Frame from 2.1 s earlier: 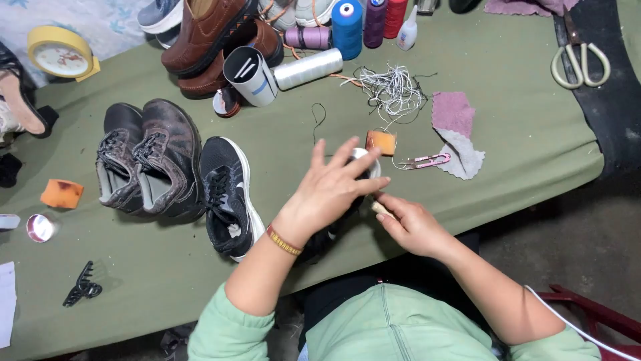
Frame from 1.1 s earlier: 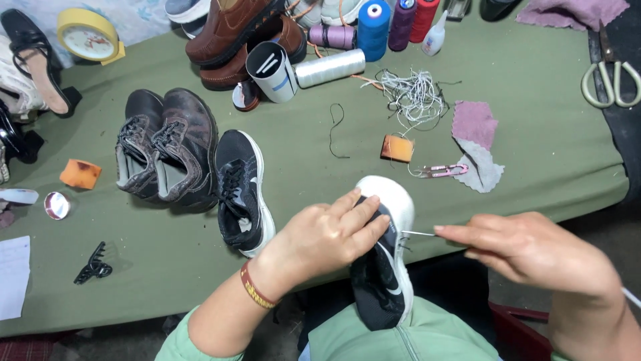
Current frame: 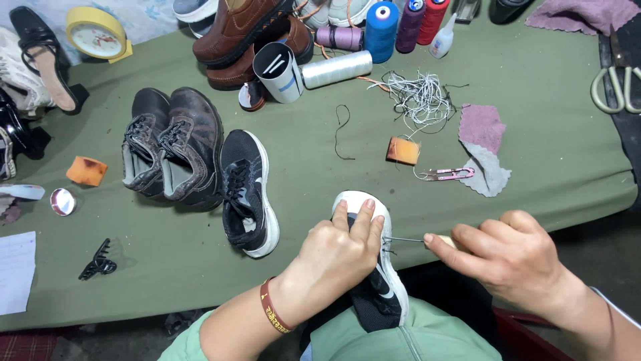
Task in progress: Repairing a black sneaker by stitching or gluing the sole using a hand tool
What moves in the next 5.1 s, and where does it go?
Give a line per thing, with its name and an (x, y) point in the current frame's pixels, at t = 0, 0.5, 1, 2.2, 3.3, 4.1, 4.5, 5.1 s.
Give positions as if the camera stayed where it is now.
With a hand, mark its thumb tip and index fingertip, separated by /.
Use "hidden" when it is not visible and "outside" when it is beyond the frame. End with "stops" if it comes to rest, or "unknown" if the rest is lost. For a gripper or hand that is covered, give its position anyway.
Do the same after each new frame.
black sneaker with white sole: (375, 267) (375, 265) (372, 263) (352, 242) (333, 199) (335, 201) (338, 202) (336, 195)
stitching awl with wooden handle: (433, 241) (432, 241) (426, 238) (390, 240) (384, 261) (396, 255) (381, 236) (398, 241)
left hand: (356, 233)/(379, 220) (353, 234)/(377, 219) (351, 224)/(370, 213) (359, 239)/(329, 255) (343, 215)/(343, 208) (344, 209)/(342, 208) (352, 211)/(348, 216) (356, 211)/(351, 204)
right hand: (448, 236)/(429, 237) (442, 243)/(440, 232) (441, 233)/(435, 231) (389, 250)/(387, 233) (371, 239)/(356, 228) (382, 242)/(362, 231) (376, 241)/(367, 222) (404, 252)/(403, 231)

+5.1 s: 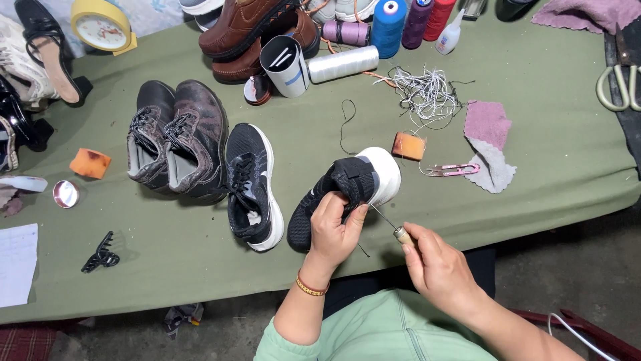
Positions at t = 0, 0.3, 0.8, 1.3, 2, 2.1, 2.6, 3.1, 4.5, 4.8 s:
black sneaker with white sole: (343, 191) (340, 190) (339, 189) (338, 186) (338, 186) (337, 186) (335, 187) (336, 186) (355, 207) (364, 211)
stitching awl with wooden handle: (403, 237) (398, 238) (395, 232) (395, 228) (396, 231) (396, 229) (395, 236) (397, 229) (409, 224) (412, 213)
left hand: (362, 206)/(357, 199) (362, 205)/(356, 201) (363, 201)/(355, 199) (364, 192)/(355, 192) (364, 193)/(356, 194) (363, 193)/(355, 194) (358, 194)/(352, 195) (360, 193)/(353, 194) (321, 197)/(322, 194) (343, 224)/(333, 206)
right hand: (408, 248)/(408, 227) (401, 239)/(393, 235) (397, 238)/(386, 229) (401, 232)/(392, 230) (394, 241)/(397, 232) (396, 237)/(396, 229) (401, 229)/(386, 232) (391, 243)/(400, 211) (401, 245)/(399, 201) (407, 227)/(405, 210)

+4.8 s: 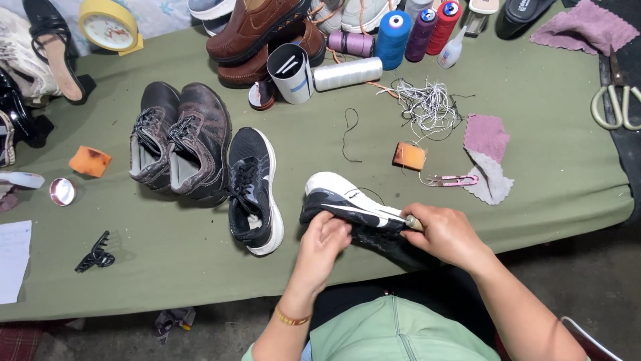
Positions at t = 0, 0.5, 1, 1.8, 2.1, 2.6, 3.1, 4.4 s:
black sneaker with white sole: (366, 218) (382, 223) (394, 222) (387, 195) (385, 175) (397, 193) (412, 212) (431, 183)
stitching awl with wooden handle: (413, 222) (430, 209) (385, 213) (425, 193) (399, 233) (383, 226) (401, 256) (399, 248)
left hand: (345, 230)/(335, 212) (349, 263)/(348, 210) (359, 245)/(353, 232) (347, 208)/(343, 203) (330, 196)/(330, 197) (338, 208)/(335, 201) (368, 262)/(358, 244) (337, 220)/(333, 210)
right hand: (407, 236)/(406, 219) (431, 222)/(431, 207) (390, 213)/(375, 202) (414, 201)/(408, 196) (401, 248)/(392, 226) (390, 241)/(384, 217) (399, 263)/(392, 238) (410, 266)/(405, 232)

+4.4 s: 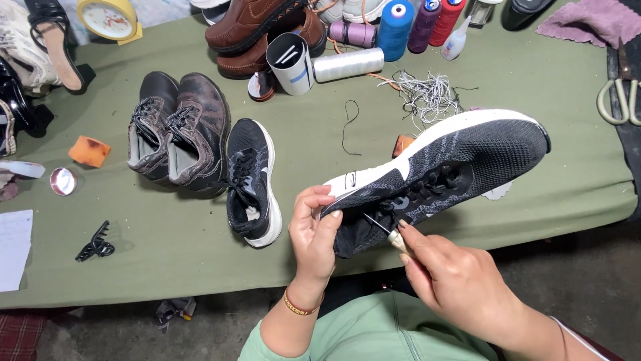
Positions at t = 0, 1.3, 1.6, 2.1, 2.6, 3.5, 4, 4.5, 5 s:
black sneaker with white sole: (431, 175) (456, 219) (474, 226) (467, 233) (452, 214) (427, 219) (434, 222) (440, 225) (451, 230)
left hand: (336, 212)/(332, 202) (388, 274)/(377, 256) (382, 277)/(383, 262) (378, 275)/(384, 260) (390, 311)/(381, 250) (367, 301)/(364, 272) (367, 297)/(362, 277) (373, 300)/(367, 282) (375, 288)/(368, 278)
right hand: (408, 259)/(404, 226) (405, 254)/(427, 260) (408, 251)/(424, 254) (411, 246)/(417, 245) (421, 258)/(416, 255) (424, 269)/(419, 262) (430, 272)/(421, 264) (425, 276)/(421, 268) (424, 304)/(422, 291)

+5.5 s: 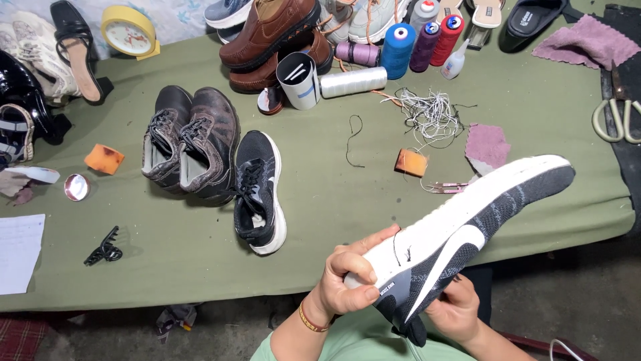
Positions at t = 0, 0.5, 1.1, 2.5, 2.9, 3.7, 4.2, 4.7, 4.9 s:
black sneaker with white sole: (456, 238) (454, 237) (453, 235) (456, 238) (452, 236) (441, 224) (426, 214) (418, 197) (419, 194)
stitching awl with wooden handle: hidden hidden hidden hidden hidden hidden (427, 276) (412, 274) (416, 253)
left hand: (377, 290)/(370, 283) (380, 285)/(373, 278) (382, 285)/(375, 279) (381, 285)/(375, 278) (383, 287)/(376, 280) (379, 277)/(371, 272) (362, 264)/(356, 258) (352, 253)/(346, 245) (355, 227)/(355, 221)
right hand: (421, 298)/(427, 295) (429, 288)/(424, 277) (422, 284)/(426, 290) (425, 293)/(430, 283) (425, 281)/(423, 296) (429, 284)/(417, 274) (435, 289)/(425, 260) (421, 284)/(408, 264) (421, 264)/(417, 241)

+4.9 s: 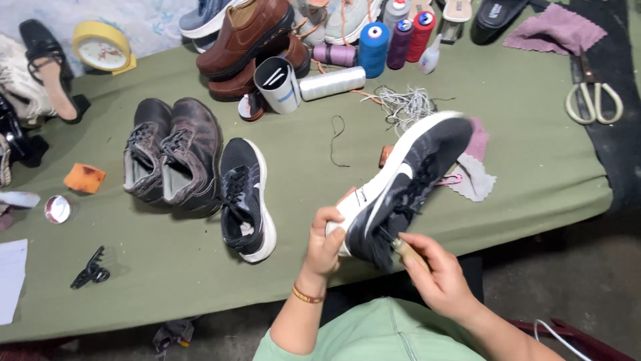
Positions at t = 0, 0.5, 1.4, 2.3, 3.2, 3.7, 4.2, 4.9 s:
black sneaker with white sole: (401, 191) (380, 193) (389, 198) (401, 186) (385, 196) (388, 195) (388, 191) (397, 192)
stitching awl with wooden handle: (404, 249) (383, 238) (388, 219) (401, 216) (385, 217) (379, 217) (385, 214) (377, 210)
left hand: (341, 228)/(340, 222) (360, 231)/(345, 213) (339, 220)/(337, 207) (347, 209)/(346, 204) (341, 211)/(343, 212) (344, 215)/(344, 213) (340, 210)/(340, 215) (347, 208)/(346, 215)
right hand: (410, 260)/(404, 237) (386, 247)/(382, 228) (397, 227)/(390, 214) (419, 223)/(414, 215) (391, 227)/(386, 212) (388, 229)/(380, 215) (391, 219)/(392, 212) (384, 207)/(383, 202)

